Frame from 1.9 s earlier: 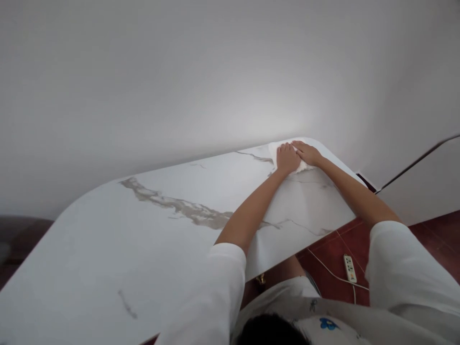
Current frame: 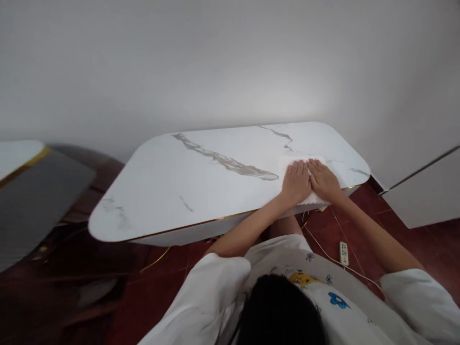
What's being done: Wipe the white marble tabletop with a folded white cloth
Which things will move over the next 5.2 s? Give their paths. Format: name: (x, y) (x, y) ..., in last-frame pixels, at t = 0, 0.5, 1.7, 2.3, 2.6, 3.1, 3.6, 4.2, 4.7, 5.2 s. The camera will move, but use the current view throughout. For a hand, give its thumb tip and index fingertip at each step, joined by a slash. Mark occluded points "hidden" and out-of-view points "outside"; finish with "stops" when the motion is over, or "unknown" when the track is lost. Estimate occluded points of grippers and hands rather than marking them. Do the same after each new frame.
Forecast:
folded white cloth: (303, 181) (181, 212) (173, 142) (170, 165) (150, 197) (185, 199) (187, 160) (194, 138) (209, 148) (196, 197)
left hand: (308, 177)/(308, 162) (173, 210)/(184, 187) (166, 133)/(173, 129) (162, 161)/(170, 149) (142, 195)/(151, 177) (183, 193)/(183, 177) (183, 153)/(186, 145) (190, 132)/(195, 128) (207, 143)/(213, 135) (190, 191)/(197, 174)
right hand: (310, 175)/(304, 160) (177, 208)/(182, 186) (169, 133)/(171, 128) (165, 160)/(171, 148) (147, 192)/(152, 174) (187, 191)/(184, 176) (188, 154)/(187, 144) (194, 133)/(193, 126) (211, 144)/(213, 134) (196, 191)/(198, 173)

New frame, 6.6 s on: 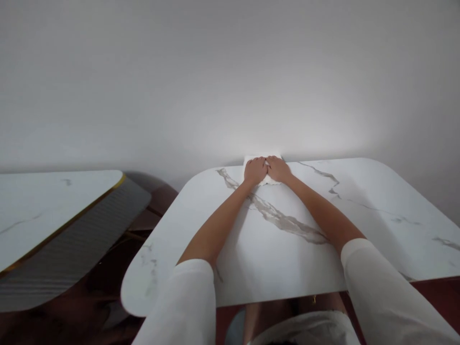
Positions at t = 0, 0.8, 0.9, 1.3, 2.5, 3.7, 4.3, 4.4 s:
folded white cloth: (264, 170) (281, 192) (280, 198) (273, 243) (290, 181) (315, 207) (343, 239) (346, 233)
left hand: (264, 164)/(267, 161) (282, 187)/(286, 177) (279, 194)/(284, 183) (272, 240)/(276, 216) (291, 176)/(294, 170) (318, 203)/(317, 189) (349, 234)/(340, 210) (354, 225)/(344, 205)
right hand: (268, 165)/(265, 159) (286, 188)/(285, 176) (284, 196)/(283, 182) (278, 240)/(274, 216) (297, 176)/(292, 168) (323, 203)/(319, 188) (351, 231)/(338, 210) (354, 221)/(342, 203)

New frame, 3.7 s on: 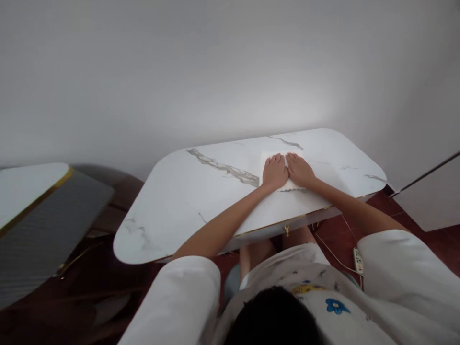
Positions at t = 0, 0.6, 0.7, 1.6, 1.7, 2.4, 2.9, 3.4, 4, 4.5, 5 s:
folded white cloth: (282, 172) (304, 189) (306, 186) (277, 142) (278, 140) (301, 154) (319, 187) (319, 162) (295, 142) (307, 140) (328, 161)
left hand: (284, 167)/(283, 157) (306, 183)/(300, 169) (310, 177)/(304, 165) (279, 136)/(279, 133) (281, 134)/(280, 134) (304, 150)/(302, 143) (321, 181)/(320, 169) (326, 156)/(324, 151) (299, 137)/(299, 134) (313, 136)/(312, 132) (334, 157)/(333, 150)
right hand: (288, 167)/(285, 156) (309, 182)/(300, 170) (311, 176)/(303, 165) (281, 137)/(277, 132) (282, 136)/(278, 131) (305, 150)/(302, 143) (324, 181)/(315, 168) (324, 156)/(319, 148) (300, 138)/(296, 132) (313, 136)/(309, 131) (334, 156)/(329, 149)

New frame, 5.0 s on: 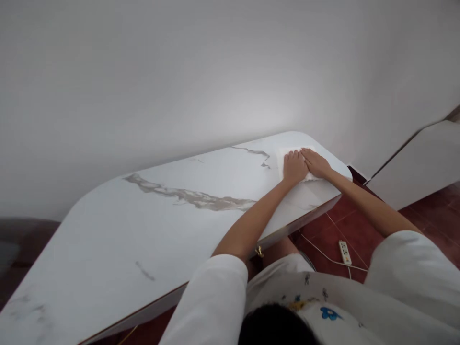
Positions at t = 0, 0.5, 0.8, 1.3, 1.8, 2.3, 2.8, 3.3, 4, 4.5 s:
folded white cloth: (298, 165) (322, 177) (322, 165) (302, 145) (270, 143) (215, 159) (127, 181) (81, 224) (111, 290) (124, 219)
left hand: (303, 160)/(301, 153) (329, 173)/(325, 163) (328, 161)/(326, 155) (306, 141)/(305, 137) (271, 139)/(272, 135) (212, 155)/(217, 147) (115, 180)/(128, 169) (69, 223)/(86, 205) (98, 280)/(109, 253) (113, 213)/(126, 199)
right hand: (303, 159)/(298, 152) (327, 171)/(319, 161) (327, 160)/(321, 152) (307, 141)/(302, 136) (274, 139)/(271, 135) (217, 153)/(214, 150) (122, 176)/(127, 172) (70, 218)/(81, 199) (107, 278)/(106, 252) (122, 211)/(120, 198)

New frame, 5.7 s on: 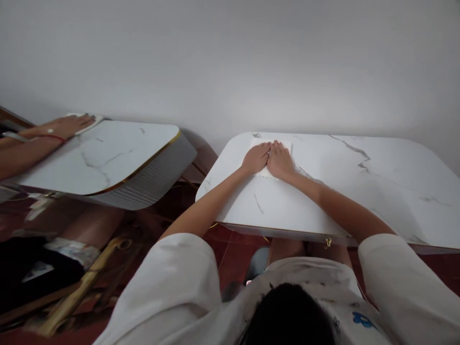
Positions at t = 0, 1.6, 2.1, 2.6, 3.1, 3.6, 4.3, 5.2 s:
folded white cloth: (269, 159) (272, 143) (292, 141) (282, 172) (299, 206) (304, 171) (297, 139) (309, 179)
left hand: (268, 153)/(275, 145) (273, 137)/(277, 134) (293, 136)/(295, 131) (283, 168)/(286, 157) (301, 201)/(304, 184) (307, 166)/(308, 157) (299, 135)/(302, 132) (310, 176)/(313, 164)
right hand: (270, 156)/(272, 143) (274, 136)/(272, 131) (295, 137)/(294, 130) (286, 169)/(287, 156) (306, 202)/(301, 184) (310, 167)/(307, 156) (302, 136)/(299, 130) (315, 178)/(314, 164)

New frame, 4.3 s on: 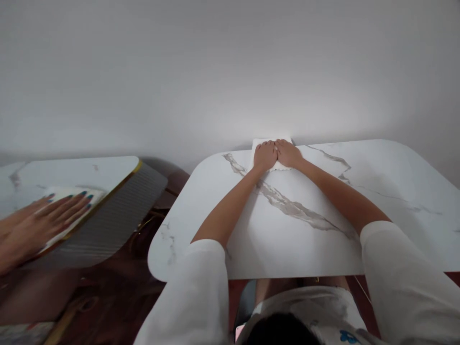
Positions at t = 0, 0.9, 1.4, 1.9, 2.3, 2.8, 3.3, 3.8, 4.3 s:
folded white cloth: (273, 153) (289, 202) (317, 236) (310, 184) (290, 156) (308, 154) (315, 192) (348, 225) (327, 169)
left hand: (274, 149)/(278, 145) (288, 199)/(291, 183) (321, 235)/(318, 209) (314, 180)/(313, 168) (293, 153)/(294, 147) (313, 150)/(313, 144) (323, 190)/(320, 178) (362, 225)/(353, 200) (332, 165)/(330, 155)
right hand: (277, 150)/(274, 143) (294, 200)/(292, 182) (327, 233)/(317, 209) (317, 181)/(312, 167) (295, 154)/(292, 146) (314, 151)/(311, 142) (324, 190)/(318, 175) (361, 223)/(350, 200) (332, 164)/(327, 154)

